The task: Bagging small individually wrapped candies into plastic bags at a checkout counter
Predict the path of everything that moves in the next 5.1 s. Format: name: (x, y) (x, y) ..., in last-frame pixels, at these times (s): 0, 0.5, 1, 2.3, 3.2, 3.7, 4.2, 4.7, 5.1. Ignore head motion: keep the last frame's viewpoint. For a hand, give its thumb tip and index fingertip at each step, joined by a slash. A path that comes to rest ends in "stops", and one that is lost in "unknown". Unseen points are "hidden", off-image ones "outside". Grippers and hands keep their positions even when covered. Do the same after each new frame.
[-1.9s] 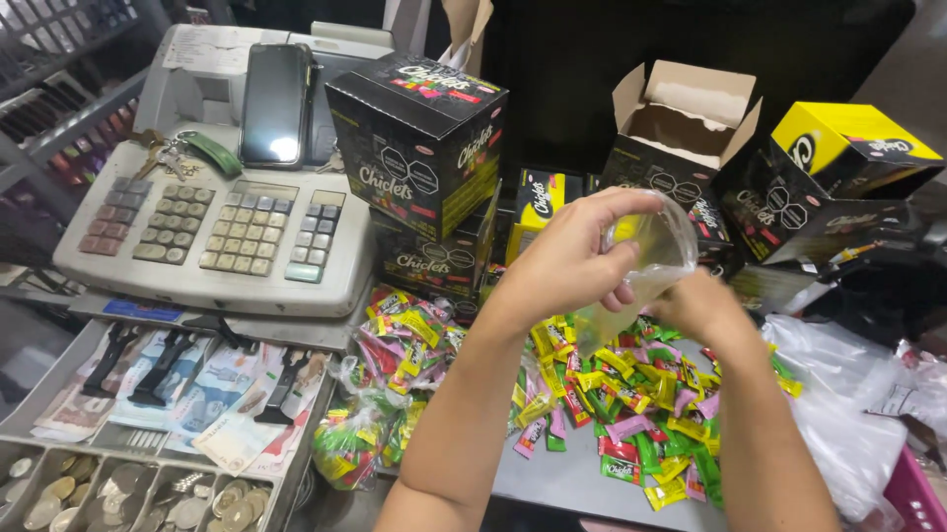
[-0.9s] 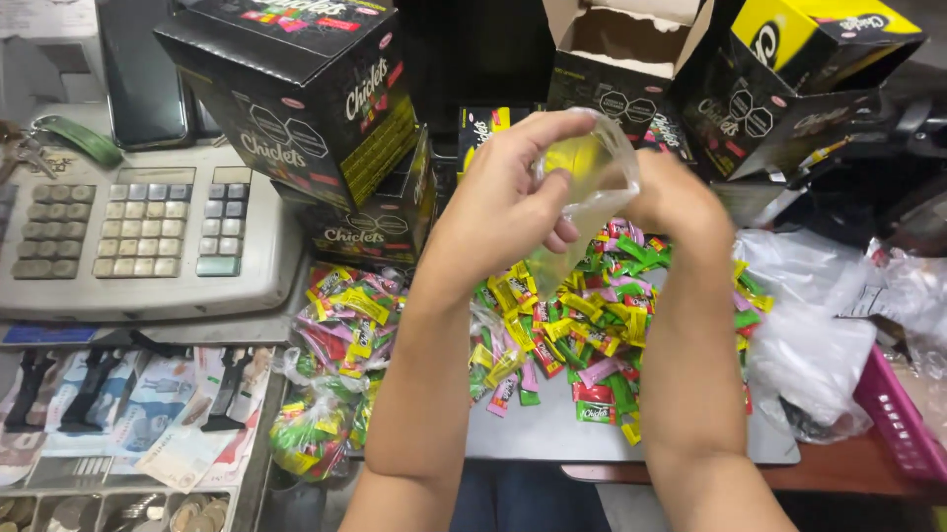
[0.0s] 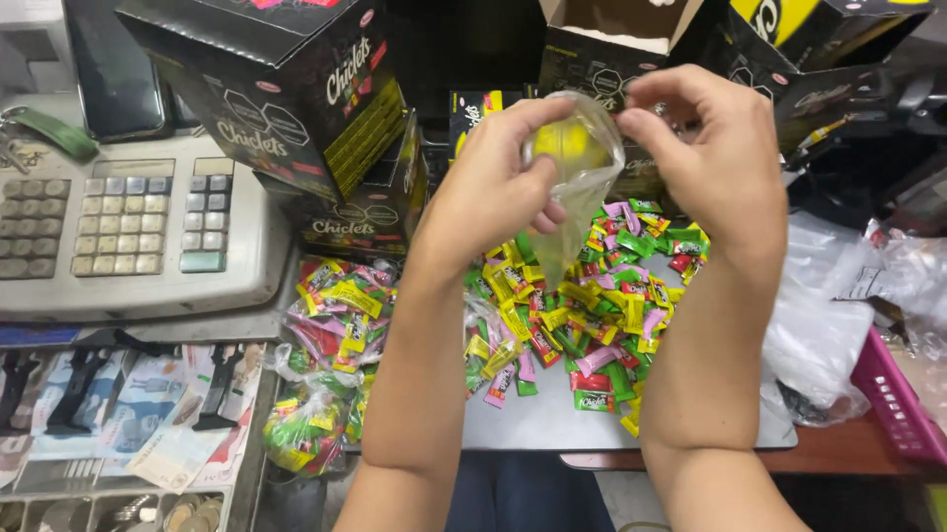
small clear plastic bag: (574, 180) (564, 170) (572, 176) (563, 188) (561, 169) (557, 171) (562, 170) (571, 183) (574, 175)
left hand: (543, 164)/(580, 105) (544, 155)/(571, 102) (552, 166)/(578, 107) (550, 163)/(582, 109) (542, 151)/(572, 93) (533, 148)/(561, 92) (538, 153)/(569, 101) (552, 163)/(585, 101) (551, 159)/(576, 101)
right hand: (619, 129)/(620, 107) (619, 213)/(611, 209) (630, 148)/(628, 130) (658, 101)/(660, 83) (570, 230)/(590, 218) (579, 222)/(586, 206) (663, 102)/(684, 83) (600, 129)/(618, 100) (601, 246)/(609, 225)

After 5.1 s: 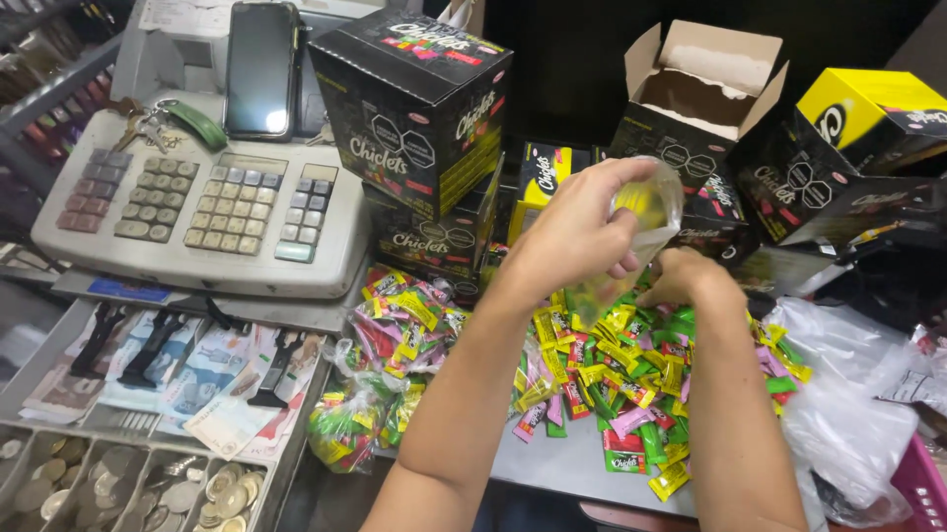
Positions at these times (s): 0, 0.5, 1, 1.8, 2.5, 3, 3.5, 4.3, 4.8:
small clear plastic bag: (636, 233) (621, 230) (639, 247) (628, 226) (630, 255) (624, 231) (621, 227) (622, 236) (632, 233)
red wrapped candy: hidden (690, 235) (670, 194) (596, 281) (606, 291) hidden hidden hidden hidden
left hand: (619, 216)/(647, 169) (607, 208)/(643, 169) (637, 224)/(660, 174) (614, 214)/(638, 165) (641, 228)/(650, 180) (619, 224)/(641, 172) (615, 213)/(634, 158) (619, 223)/(639, 171) (622, 224)/(646, 161)
right hand: (639, 305)/(648, 287) (683, 225)/(688, 204) (664, 193)/(678, 171) (608, 279)/(604, 270) (675, 200)/(673, 188) (670, 222)/(668, 209) (639, 274)/(637, 272) (666, 192)/(666, 178) (607, 297)/(609, 270)

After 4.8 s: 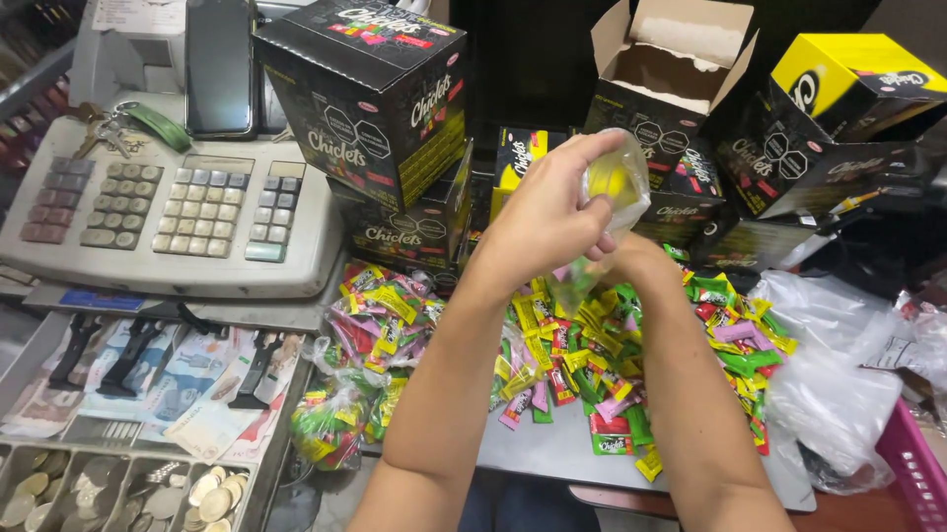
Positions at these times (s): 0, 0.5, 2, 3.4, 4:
left hand: (599, 206)/(621, 140) (601, 203)/(633, 149) (599, 204)/(632, 146) (584, 193)/(601, 132) (598, 213)/(631, 180)
right hand: (597, 281)/(598, 254) (734, 159)/(706, 159) (656, 168)/(638, 170) (580, 256)/(571, 251) (652, 191)/(629, 185)

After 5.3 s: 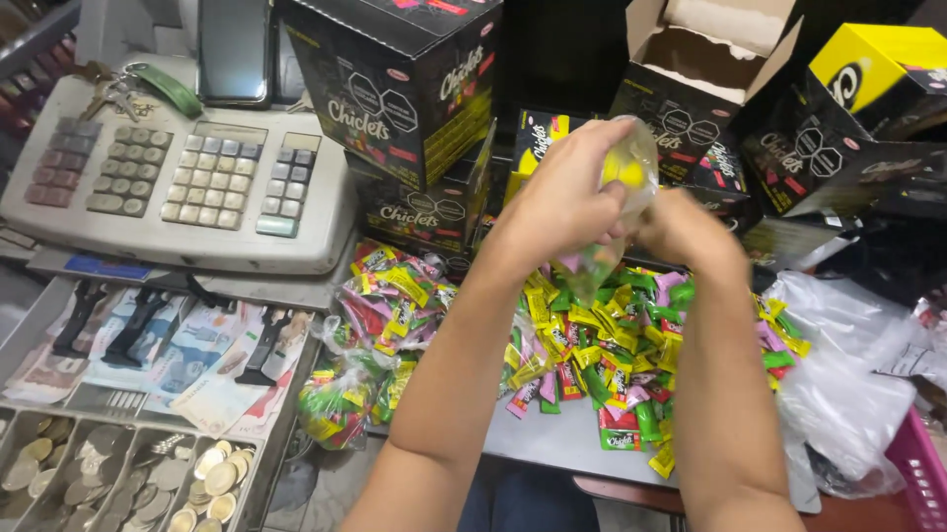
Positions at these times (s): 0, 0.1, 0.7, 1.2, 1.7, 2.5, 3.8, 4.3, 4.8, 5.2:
small clear plastic bag: (616, 207) (616, 209) (622, 199) (623, 199) (627, 199) (615, 225) (740, 231) (682, 217) (726, 190) (674, 124)
left hand: (617, 198)/(638, 126) (617, 203)/(640, 129) (609, 186)/(640, 117) (612, 182)/(636, 106) (620, 181)/(644, 106) (611, 180)/(649, 121) (735, 275)/(709, 273) (681, 230)/(680, 221) (690, 180)/(704, 176) (674, 153)/(692, 151)
right hand: (625, 228)/(619, 213) (667, 182)/(661, 164) (608, 251)/(610, 242) (587, 282)/(585, 260) (602, 270)/(591, 249) (651, 189)/(621, 175) (895, 161)/(865, 166) (773, 158)/(795, 173) (773, 167)/(788, 220) (820, 179)/(814, 221)

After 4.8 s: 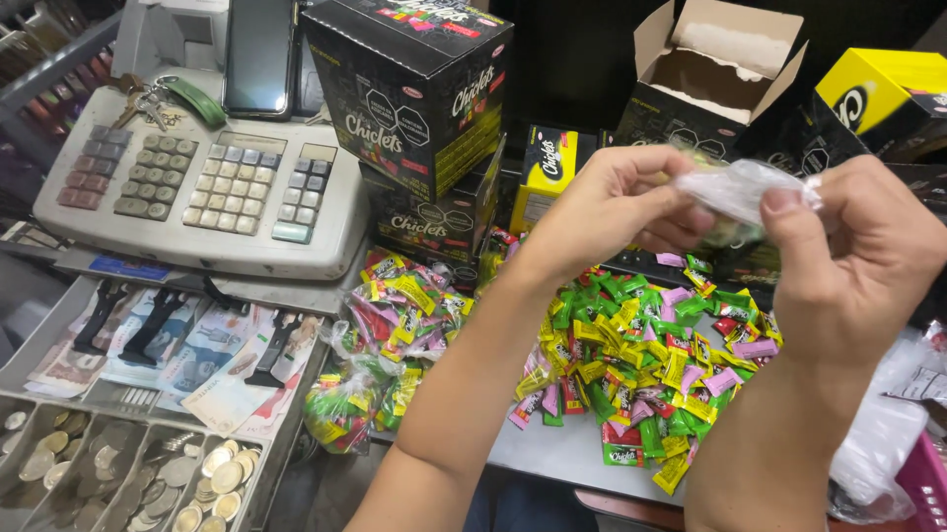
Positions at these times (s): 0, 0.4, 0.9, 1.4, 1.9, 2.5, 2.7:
small clear plastic bag: (732, 204) (681, 138) (656, 144) (662, 137) (678, 73) (626, 249) (562, 322)
left hand: (697, 193)/(710, 190) (681, 167)/(698, 165) (661, 137)/(672, 114) (663, 160)/(667, 135) (675, 6)/(656, 21) (599, 226)/(610, 188) (548, 271)/(637, 200)
right hand: (779, 182)/(794, 234) (825, 194)/(820, 236) (706, 251)/(738, 278) (684, 220)/(694, 214) (717, 142)/(729, 163) (737, 292)/(697, 239) (621, 257)/(605, 246)

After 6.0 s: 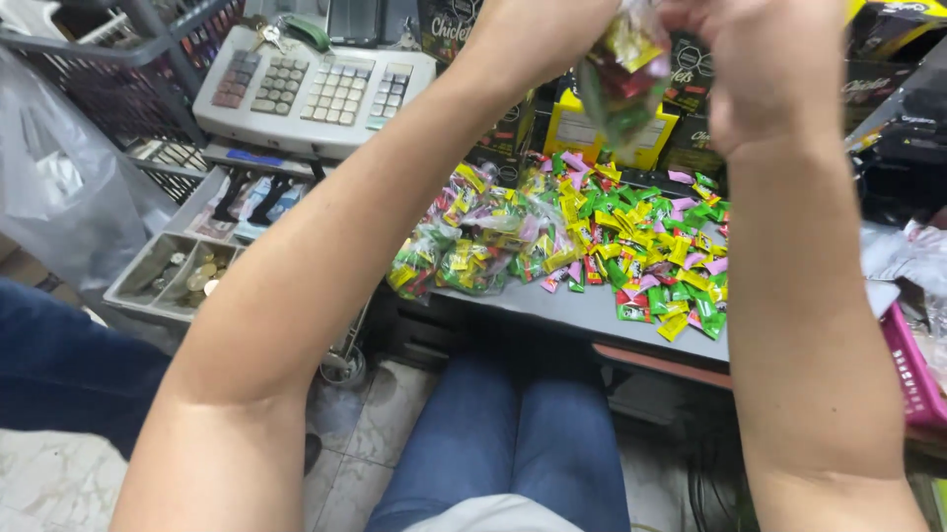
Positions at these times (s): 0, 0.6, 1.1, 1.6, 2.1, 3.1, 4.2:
small clear plastic bag: (624, 71) (628, 130) (600, 168) (596, 160) (592, 175) (525, 21) (469, 153)
left hand: (498, 117)/(472, 100) (647, 85)/(606, 75) (608, 143)/(606, 143) (604, 122)/(602, 123) (617, 101)/(617, 123) unknown

